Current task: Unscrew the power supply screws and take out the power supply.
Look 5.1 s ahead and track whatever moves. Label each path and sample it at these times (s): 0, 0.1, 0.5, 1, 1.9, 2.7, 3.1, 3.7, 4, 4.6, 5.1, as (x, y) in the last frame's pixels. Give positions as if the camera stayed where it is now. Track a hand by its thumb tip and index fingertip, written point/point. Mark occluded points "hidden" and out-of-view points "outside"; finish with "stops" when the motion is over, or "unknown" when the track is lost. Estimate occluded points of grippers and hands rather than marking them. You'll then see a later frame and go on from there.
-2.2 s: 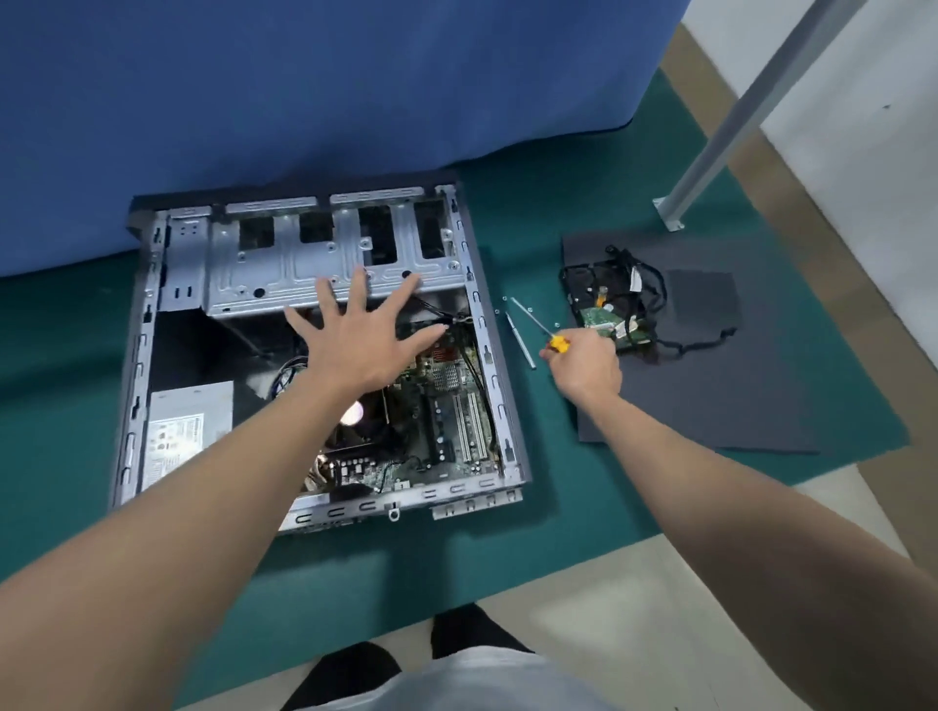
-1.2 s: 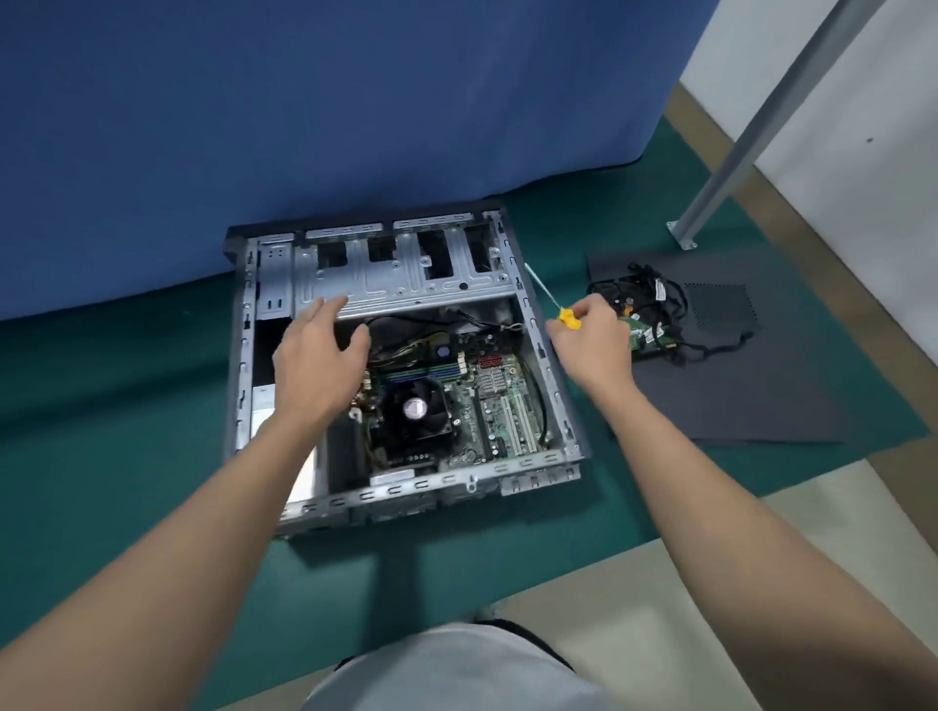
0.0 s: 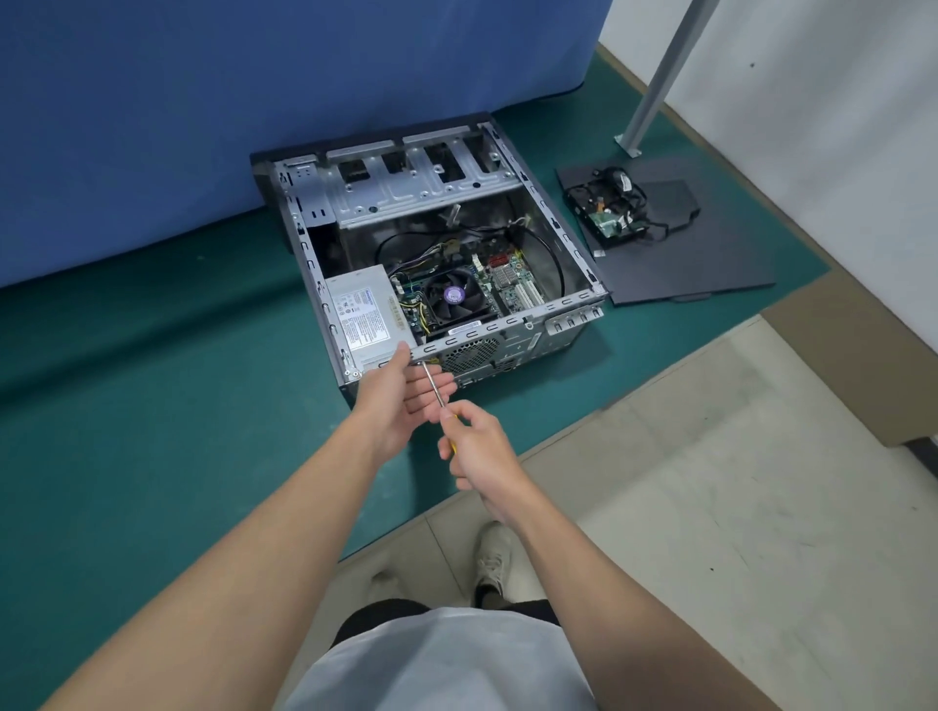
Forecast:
yellow-handled screwdriver: (443, 406) (442, 408) (443, 418) (441, 423) (437, 408) (448, 422) (448, 417) (446, 419) stops
left hand: (408, 346)/(442, 375) (410, 345)/(444, 372) (411, 344)/(441, 373) (412, 344)/(439, 370) (439, 378)/(440, 375) (434, 376)/(440, 371) stops
right hand: (444, 409)/(433, 424) (443, 410)/(432, 424) (444, 417)/(431, 427) (435, 416)/(429, 431) (436, 394)/(436, 436) (445, 408)/(437, 441) (445, 428)/(452, 435) (446, 440)/(457, 445) (449, 422)/(436, 450) (443, 427)/(435, 452) (439, 429)/(430, 446)

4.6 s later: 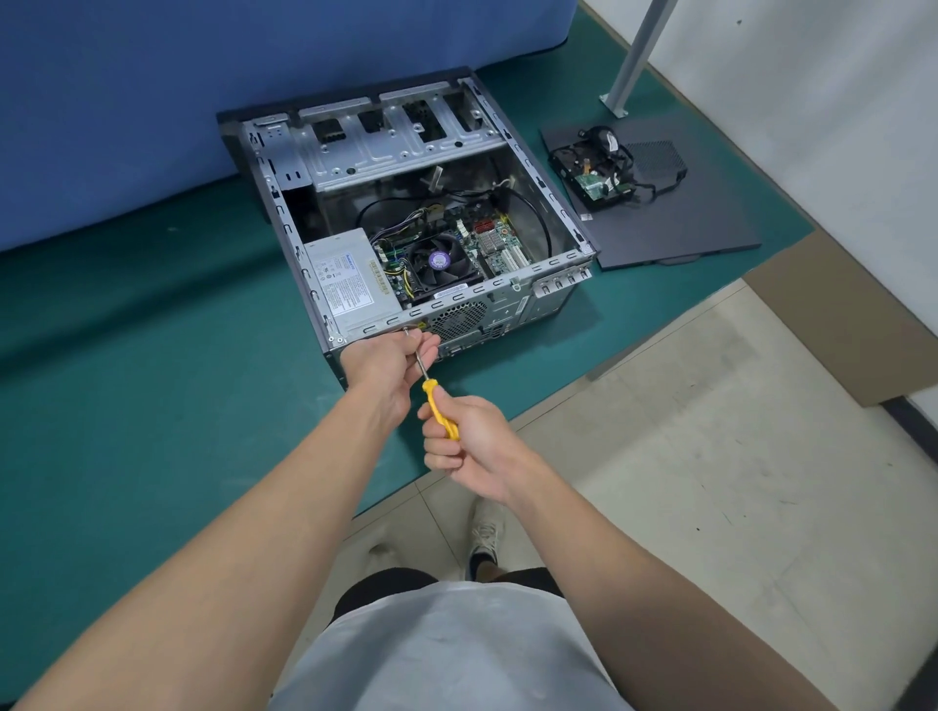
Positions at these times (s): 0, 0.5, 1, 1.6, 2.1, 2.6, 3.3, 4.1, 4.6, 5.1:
yellow-handled screwdriver: (429, 387) (431, 389) (432, 384) (436, 383) (432, 389) (429, 388) (435, 387) (438, 382) (436, 372) (473, 385)
small silver screw: hidden hidden hidden hidden (408, 333) (405, 331) (407, 332) (410, 332) (412, 330) (444, 307)
right hand: (432, 391)/(424, 416) (428, 393)/(419, 410) (419, 397)/(415, 409) (428, 397)/(427, 406) (417, 392)/(412, 404) (423, 385)/(409, 405) (419, 390)/(424, 399) (424, 378)/(431, 388) (423, 364)/(432, 386) (452, 381)/(471, 399)

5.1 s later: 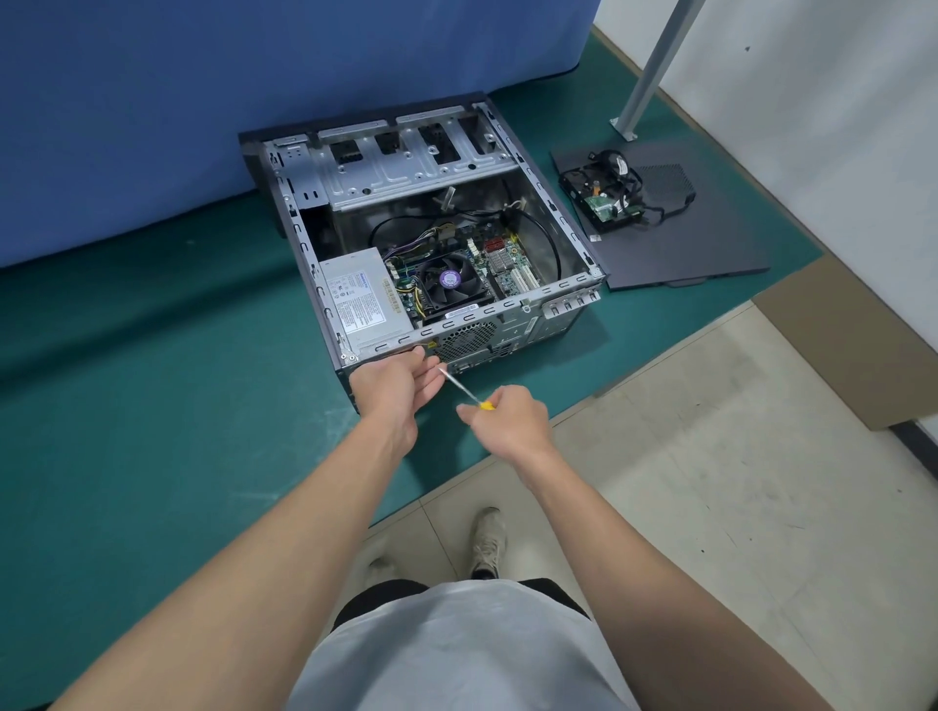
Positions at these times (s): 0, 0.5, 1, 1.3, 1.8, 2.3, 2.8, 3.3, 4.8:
yellow-handled screwdriver: (482, 405) (539, 299) (621, 169) (564, 191) (547, 207) (562, 164) (414, 347) (397, 449) (385, 457)
small silver screw: (455, 328) (492, 304) hidden hidden hidden hidden hidden hidden hidden
left hand: (421, 358)/(427, 356) (489, 309)/(499, 307) (426, 220)/(393, 209) (393, 202)/(360, 186) (371, 202)/(352, 195) (338, 231)/(331, 216) (341, 335)/(307, 323) (342, 414)/(356, 409) (367, 420)/(375, 406)
right hand: (461, 401)/(480, 419) (492, 296)/(495, 308) (592, 178)/(598, 186) (554, 198)/(555, 204) (542, 209)/(547, 214) (552, 166)/(565, 165) (404, 348)/(398, 356) (389, 450)/(387, 472) (384, 452)/(369, 466)

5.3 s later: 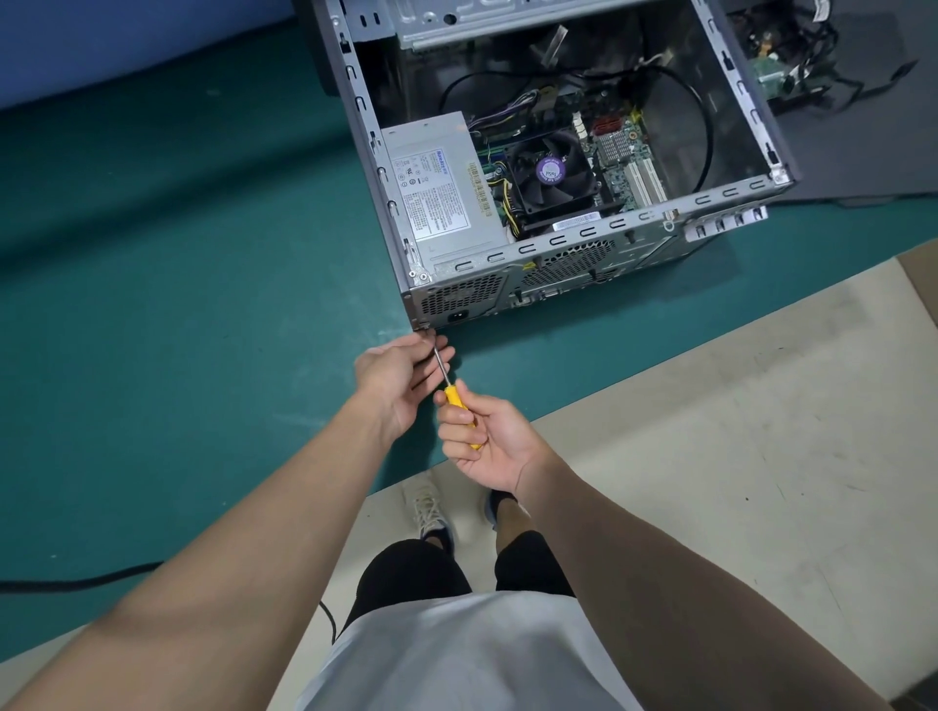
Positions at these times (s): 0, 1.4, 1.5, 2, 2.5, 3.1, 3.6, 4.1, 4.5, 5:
yellow-handled screwdriver: (451, 393) (456, 390) (452, 392) (447, 395) (450, 392) (447, 396) (446, 396) (449, 396) (558, 369) (728, 225)
small silver screw: hidden hidden hidden hidden (428, 329) (427, 329) (426, 329) (430, 331) (471, 329) (660, 225)
left hand: (431, 346)/(434, 335) (435, 346)/(441, 341) (434, 347)/(438, 338) (437, 349)/(442, 340) (433, 347)/(435, 338) (431, 346)/(436, 342) (432, 344)/(435, 339) (422, 352)/(433, 341) (468, 330)/(473, 335) (646, 240)/(650, 235)
right hand: (450, 384)/(438, 402) (452, 411)/(458, 401) (449, 420)/(445, 409) (438, 427)/(434, 412) (446, 427)/(441, 414) (438, 425)/(450, 407) (432, 416)/(434, 417) (445, 415)/(451, 405) (530, 377)/(544, 388) (671, 221)/(669, 235)

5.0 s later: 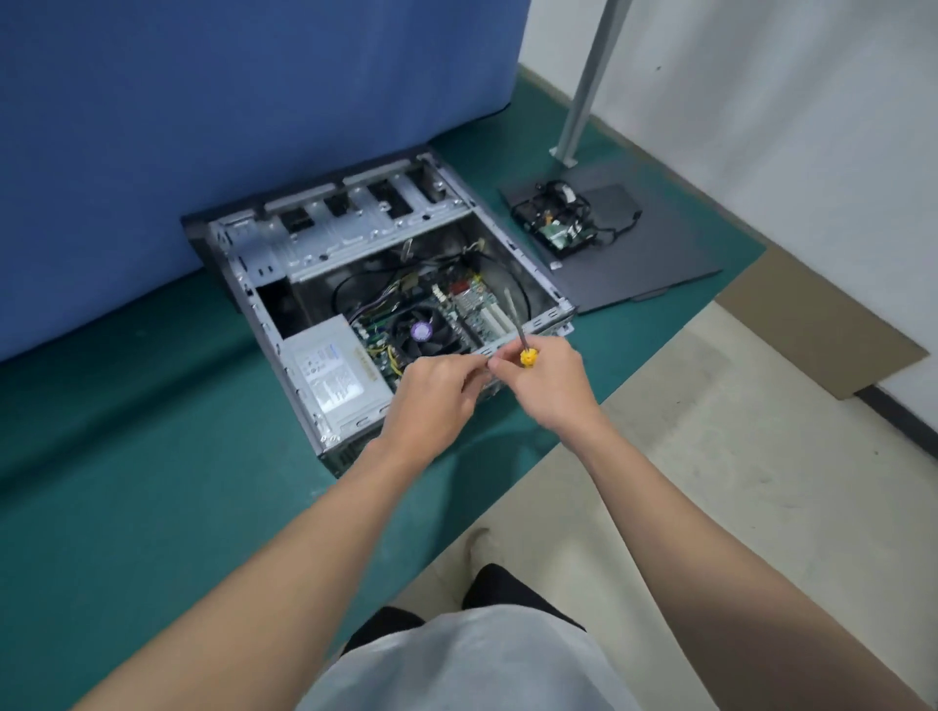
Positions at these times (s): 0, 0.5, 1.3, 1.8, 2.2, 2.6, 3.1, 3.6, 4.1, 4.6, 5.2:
yellow-handled screwdriver: (528, 352) (560, 232) (504, 244) (524, 291) (535, 292) hidden hidden hidden hidden hidden hidden
multicolored power cable bundle: (378, 303) (378, 303) (378, 303) (378, 303) (378, 303) (378, 303) (378, 312) (378, 316) (381, 317) (381, 313) (383, 323)
left hand: (483, 373)/(486, 368) (402, 244)/(378, 224) (368, 234)/(355, 219) (369, 232)/(352, 214) (371, 235)/(352, 217) (372, 234)/(356, 218) (366, 242)/(362, 220) stops
right hand: (494, 357)/(495, 366) (552, 235)/(549, 240) (508, 247)/(511, 244) (536, 293)/(532, 284) (541, 290)/(549, 283) (448, 240)/(444, 249) (401, 264)/(392, 264) (404, 263)/(389, 258) (397, 285)/(386, 286) (405, 275)/(401, 276) (420, 289)/(407, 287)

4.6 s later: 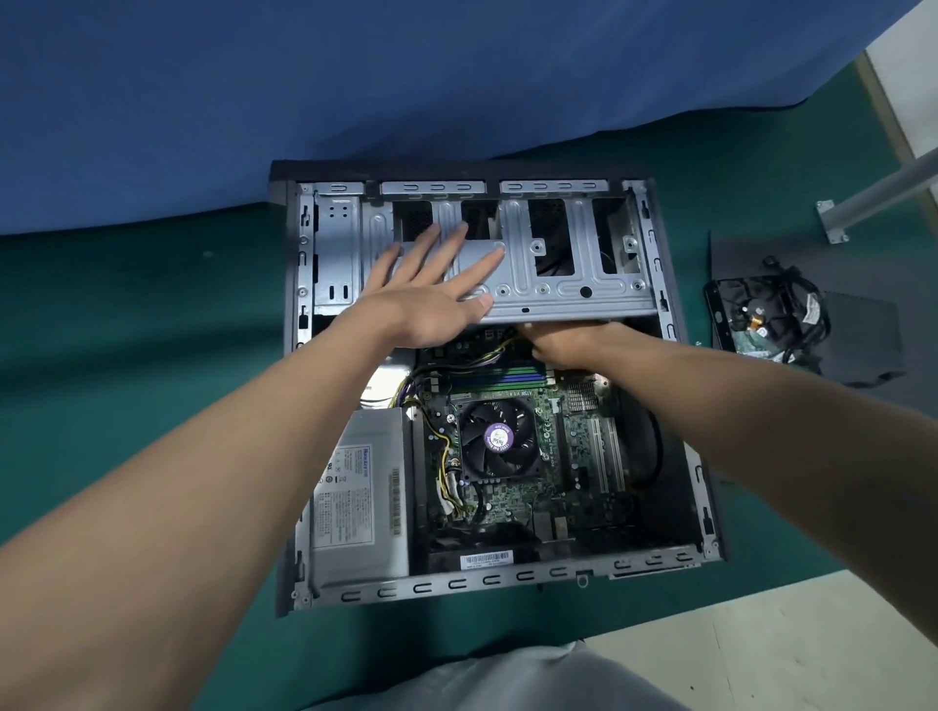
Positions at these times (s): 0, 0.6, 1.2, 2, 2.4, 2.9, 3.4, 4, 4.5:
left hand: (489, 294)/(501, 248) (488, 295)/(500, 249) (490, 296)/(502, 250) (489, 297)/(501, 251) (490, 294)/(503, 250) (472, 307)/(480, 260) (415, 368)/(407, 313) (412, 385)/(400, 403) (417, 384)/(393, 421)
right hand: (522, 333)/(518, 323) (533, 349)/(519, 334) (517, 315)/(507, 298) (519, 324)/(511, 322) (547, 359)/(534, 357) (499, 396)/(475, 357) (460, 490)/(448, 485) (472, 499)/(485, 501) (469, 501)/(485, 498)

